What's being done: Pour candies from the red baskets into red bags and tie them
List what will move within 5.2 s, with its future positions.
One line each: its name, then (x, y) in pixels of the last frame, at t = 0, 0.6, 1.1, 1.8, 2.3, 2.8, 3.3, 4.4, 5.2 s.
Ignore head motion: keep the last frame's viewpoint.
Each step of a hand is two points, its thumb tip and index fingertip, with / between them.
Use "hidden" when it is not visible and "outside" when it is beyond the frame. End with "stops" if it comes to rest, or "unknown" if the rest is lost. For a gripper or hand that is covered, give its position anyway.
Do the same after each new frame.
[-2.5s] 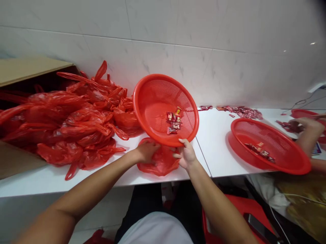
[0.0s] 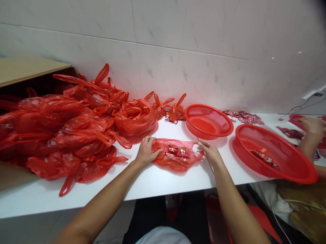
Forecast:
red plastic bag: (176, 155) (180, 154) (188, 163) (183, 161) (174, 161) (182, 170) (174, 157) (155, 158) (166, 162)
bunch of wrapped candies: (177, 152) (185, 160) (201, 173) hidden hidden hidden hidden hidden hidden
left hand: (160, 150)/(157, 142) (155, 141)/(155, 140) (205, 129)/(199, 131) (184, 153)/(181, 145) (166, 151)/(165, 142) (168, 152)/(166, 148) (175, 134)/(175, 135) (152, 173)/(138, 171) (176, 142)/(174, 139)
right hand: (198, 144)/(199, 143) (217, 149)/(214, 147) (186, 150)/(186, 130) (193, 141)/(188, 137) (180, 132)/(175, 119) (181, 150)/(178, 132) (209, 142)/(203, 131) (172, 164)/(168, 142) (169, 158)/(168, 134)

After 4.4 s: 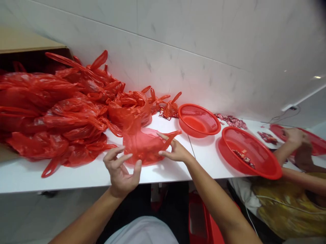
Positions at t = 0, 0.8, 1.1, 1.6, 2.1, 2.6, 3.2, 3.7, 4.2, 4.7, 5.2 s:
red plastic bag: (145, 146) (157, 150) (158, 162) (170, 166) (165, 166) (164, 164) (161, 163) (161, 165) (167, 118) (170, 118) (170, 118)
red plastic bag: hidden hidden hidden hidden hidden hidden hidden hidden hidden (135, 104) (131, 81)
left hand: (141, 158)/(128, 153) (166, 127)/(164, 124) (168, 132)/(169, 126) (171, 157)/(173, 134) (174, 143)/(178, 148) (169, 145)/(167, 150) (148, 140)/(147, 144) (159, 156)/(157, 135) (142, 173)/(144, 159) (136, 101)/(137, 104) (110, 56)/(112, 58)
right hand: (161, 151)/(159, 131) (157, 141)/(160, 122) (166, 126)/(165, 138) (172, 153)/(169, 156) (175, 153)/(171, 149) (177, 160)/(176, 153) (185, 171)/(181, 173) (166, 148)/(171, 158) (168, 120)/(168, 117) (166, 132)/(165, 134) (165, 132)/(164, 134)

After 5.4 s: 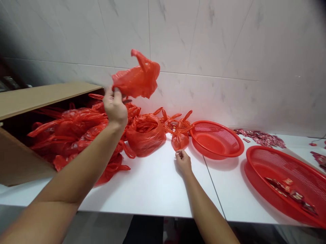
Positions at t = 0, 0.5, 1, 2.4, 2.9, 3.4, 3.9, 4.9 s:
red plastic bag: (139, 78) (164, 165) (166, 162) (175, 182) (179, 190) (175, 190) (179, 189) (179, 191)
left hand: (117, 88)/(122, 87) (154, 167)/(160, 166) (152, 182)/(154, 182) unknown
right hand: (177, 154)/(176, 154) (185, 155)/(188, 144) (193, 155)/(190, 153) (176, 186)/(178, 180) (186, 188)/(191, 184) (176, 186)/(177, 195) (180, 198)/(185, 177) (182, 203)/(183, 178)

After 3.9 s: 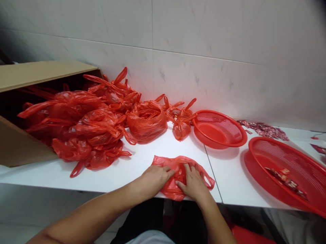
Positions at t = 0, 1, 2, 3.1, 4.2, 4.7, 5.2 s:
large red plastic basket: (288, 174) (288, 174) (288, 174) (299, 179) (221, 134) (210, 137) (195, 146)
red plastic bag: (178, 176) (178, 178) (179, 178) (182, 180) (174, 183) (184, 187) (183, 179)
bunch of wrapped candies: (286, 181) (286, 181) (286, 181) (284, 180) (197, 159) (196, 160) (186, 167)
left hand: (164, 180)/(174, 177) (168, 199)/(175, 168) (167, 198)/(175, 168) (167, 197)/(174, 167) (155, 172)/(152, 159) (161, 166)/(158, 167) (167, 157)/(163, 157)
right hand: (179, 184)/(184, 166) (180, 189)/(182, 166) (180, 188)/(182, 166) (290, 196)/(284, 191) (220, 178)/(222, 177) (215, 178)/(215, 177) (211, 180)/(211, 172)

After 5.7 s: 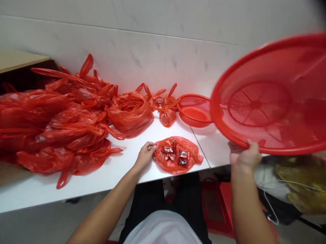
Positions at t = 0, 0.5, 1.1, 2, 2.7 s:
large red plastic basket: (273, 98) (264, 135) stops
red plastic bag: (177, 155) (177, 154) (178, 149) (174, 154) (171, 163)
left hand: (158, 145)/(155, 148) (158, 146)/(155, 148) (149, 129)/(146, 129) (169, 142)/(168, 143) (175, 141)/(180, 144)

